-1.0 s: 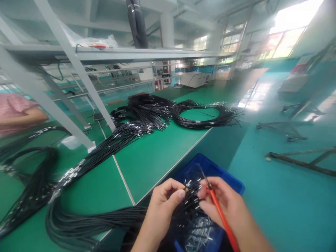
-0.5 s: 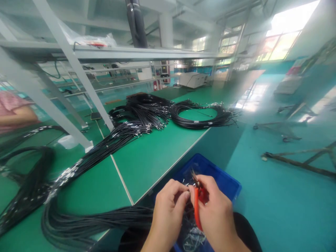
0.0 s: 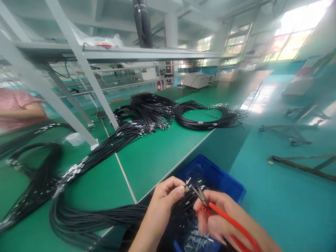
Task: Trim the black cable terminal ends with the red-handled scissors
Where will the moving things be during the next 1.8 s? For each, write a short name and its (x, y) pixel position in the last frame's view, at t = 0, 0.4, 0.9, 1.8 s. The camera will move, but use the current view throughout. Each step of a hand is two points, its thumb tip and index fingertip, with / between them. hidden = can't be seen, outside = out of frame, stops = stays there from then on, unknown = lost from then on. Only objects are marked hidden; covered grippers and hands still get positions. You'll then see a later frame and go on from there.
red-handled scissors: (218, 216) (215, 217) (216, 214) (248, 201)
left hand: (185, 187)/(186, 193) (187, 190)/(188, 195) (186, 190)/(188, 196) (180, 189)/(184, 181)
right hand: (210, 228)/(197, 211) (205, 226)/(194, 213) (203, 214)/(195, 210) (228, 184)/(225, 179)

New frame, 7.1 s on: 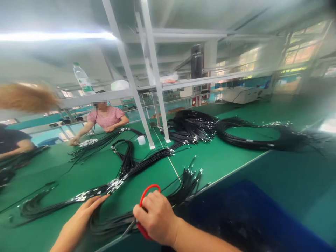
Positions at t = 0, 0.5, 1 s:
red-handled scissors: (143, 212) (148, 220) (154, 213)
bundle of black cables: (105, 224) (100, 238) (95, 242)
left hand: (93, 214)/(109, 197) (87, 214)/(90, 208) (103, 203)/(102, 202)
right hand: (140, 213)/(138, 210) (144, 230)/(142, 235) (147, 219)/(149, 218)

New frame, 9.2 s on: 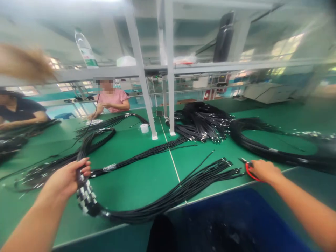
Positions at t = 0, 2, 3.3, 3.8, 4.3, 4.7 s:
red-handled scissors: (251, 169) (261, 171) stops
bundle of black cables: (108, 212) (131, 193) hidden hidden (131, 196) (135, 194)
left hand: (88, 164)/(88, 160) (212, 234)/(210, 225) unknown
right hand: (249, 163)/(253, 164) (226, 222)/(226, 224) unknown

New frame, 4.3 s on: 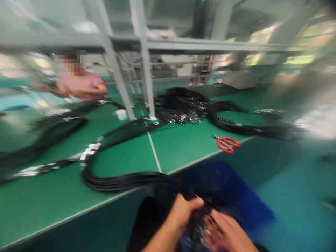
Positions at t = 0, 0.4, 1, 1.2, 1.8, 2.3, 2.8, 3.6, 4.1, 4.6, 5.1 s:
left hand: (198, 193)/(198, 193) (204, 196)/(201, 196) (204, 192)/(201, 193) (205, 193)/(202, 194) (205, 187)/(201, 189) (205, 206)/(203, 205) (202, 196)/(200, 198) (200, 194)/(201, 201) (200, 192)/(201, 194) (206, 204)/(202, 213) (200, 197)/(201, 201)
right hand: (206, 214)/(204, 219) (210, 216)/(215, 235) (219, 224)/(224, 246) (208, 217)/(211, 231) (216, 211)/(214, 213) (208, 218)/(210, 235) (217, 230)/outside (218, 227)/(219, 245) (207, 224)/(211, 240) (205, 212)/(202, 227) (205, 217)/(202, 230)

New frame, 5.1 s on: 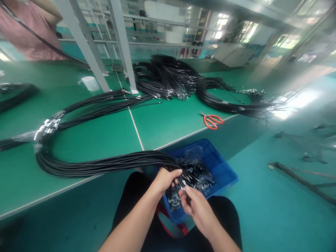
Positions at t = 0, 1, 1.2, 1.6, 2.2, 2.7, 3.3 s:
left hand: (181, 170)/(182, 174) (179, 164)/(179, 165) (180, 163)/(180, 163) (182, 166)/(184, 166) (180, 159)/(182, 158) (178, 159)/(180, 158) (178, 170)/(179, 170)
right hand: (185, 187)/(181, 197) (188, 194)/(189, 211) (193, 186)/(186, 200) (190, 199)/(196, 218) (184, 192)/(182, 203) (183, 191)/(180, 203) (202, 177)/(200, 182)

